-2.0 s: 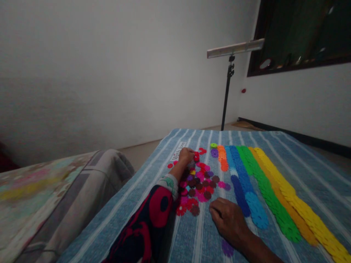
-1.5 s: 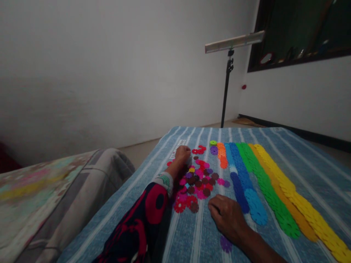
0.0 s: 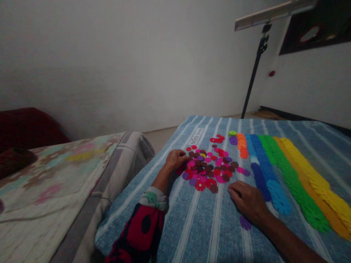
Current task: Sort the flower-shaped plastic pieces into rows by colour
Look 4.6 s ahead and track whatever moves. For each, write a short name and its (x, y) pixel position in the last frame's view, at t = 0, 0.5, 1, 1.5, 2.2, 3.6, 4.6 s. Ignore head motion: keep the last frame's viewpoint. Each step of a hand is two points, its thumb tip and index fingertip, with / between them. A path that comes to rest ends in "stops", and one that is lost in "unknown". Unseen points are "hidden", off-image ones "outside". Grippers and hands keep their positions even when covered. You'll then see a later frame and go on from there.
red flower-shaped plastic piece: (200, 186) (200, 186) (200, 186) (200, 186) (202, 191) (217, 140) (220, 138)
left hand: (187, 158)/(187, 159) (208, 182)/(211, 178) (206, 180)/(202, 180) (196, 186)/(196, 187) (197, 189)/(198, 188) (214, 141)/(214, 138) (183, 155)/(185, 158)

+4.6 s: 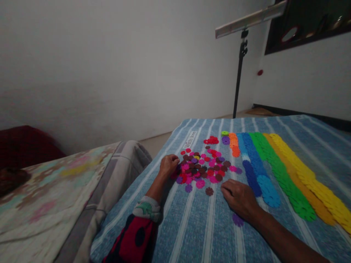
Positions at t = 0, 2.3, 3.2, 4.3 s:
yellow flower-shaped plastic piece: (196, 157) hidden hidden (193, 182)
left hand: (178, 160)/(180, 162) (211, 155)/(213, 155) (202, 177)/(203, 179) (192, 177)/(192, 178)

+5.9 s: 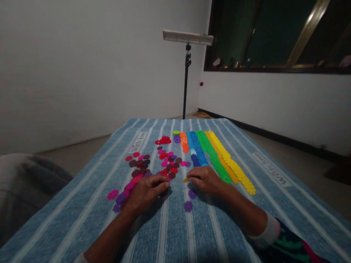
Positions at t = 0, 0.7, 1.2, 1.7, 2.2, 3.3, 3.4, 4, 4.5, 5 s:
yellow flower-shaped plastic piece: (186, 180) (234, 181) hidden hidden hidden hidden hidden hidden hidden hidden
black flower-shaped plastic piece: hidden hidden hidden hidden hidden hidden hidden hidden (140, 170) (150, 167)
left hand: (170, 185)/(169, 189) (162, 181)/(160, 187) (135, 173)/(137, 175) (123, 176)/(124, 174) (134, 175)/(135, 172) (139, 180)/(143, 181) (136, 178)/(140, 181) (143, 175)/(147, 168) (141, 174)/(136, 178) (154, 173)/(146, 181)
right hand: (190, 180)/(188, 183) (238, 178)/(234, 183) (210, 187)/(210, 193) (171, 190)/(169, 189) (166, 192)/(164, 191) (173, 191)/(169, 189) (172, 191)/(168, 189) (172, 191)/(168, 189) (173, 191)/(168, 189) (170, 185)/(167, 185)

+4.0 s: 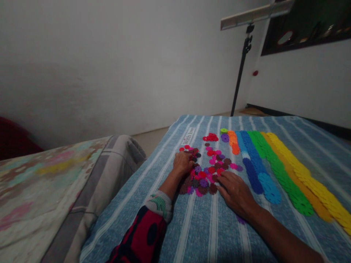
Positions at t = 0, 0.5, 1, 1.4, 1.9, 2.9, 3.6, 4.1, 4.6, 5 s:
orange flower-shaped plastic piece: hidden hidden (205, 167) (220, 177) (308, 198) hidden (323, 209) (324, 211) (303, 194) (287, 181)
black flower-shaped plastic piece: hidden (191, 157) (201, 157) (216, 166) (204, 156) (194, 154) (196, 155) stops
left hand: (192, 162)/(195, 156) (191, 161)/(187, 163) (205, 164)/(198, 168) (221, 171)/(213, 177) (208, 162)/(201, 168) (198, 159)/(190, 164) (201, 161)/(193, 165) stops
right hand: (220, 185)/(216, 182) (220, 186)/(215, 182) (220, 179)/(216, 178) (220, 174)/(215, 175) (302, 190)/(302, 197) (287, 187)/(282, 195) (320, 208)/(325, 211) (324, 208)/(327, 216) (331, 209)/(330, 218) (292, 181)/(285, 183)

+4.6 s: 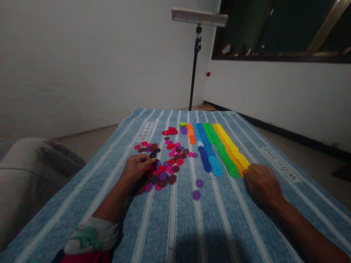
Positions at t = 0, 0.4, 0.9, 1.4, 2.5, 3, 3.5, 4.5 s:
orange flower-shaped plastic piece: (234, 168) (225, 161) (194, 142) (192, 145) stops
black flower-shaped plastic piece: (153, 156) (152, 156) (152, 159) (148, 158) (145, 161) stops
left hand: (158, 160)/(149, 167) (157, 161)/(149, 168) (155, 162)/(148, 170) (149, 162)/(144, 170) (139, 168)/(140, 171) (142, 177)/(139, 176) (145, 180)/(146, 176) (144, 175)/(148, 174)
right hand: (248, 174)/(248, 180) (229, 161)/(225, 163) (197, 140)/(197, 145) (195, 142)/(196, 146) (173, 178)/(171, 181) stops

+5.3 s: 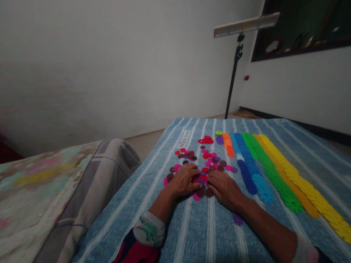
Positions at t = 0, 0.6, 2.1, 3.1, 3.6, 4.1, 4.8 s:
purple flower-shaped plastic piece: hidden (193, 169) (194, 174) (200, 169) (202, 172) (202, 172) (201, 164)
left hand: (201, 187)/(201, 177) (191, 173)/(193, 174) (196, 169)/(193, 178) (198, 169)/(198, 177) (201, 171)/(200, 179) (203, 174)/(200, 180) (201, 164)/(200, 167)
right hand: (210, 185)/(208, 188) (214, 179)/(212, 183) (214, 179)/(213, 184) (204, 172)/(205, 176) (206, 170)/(204, 176) (206, 170)/(204, 173) (213, 175)/(212, 181)

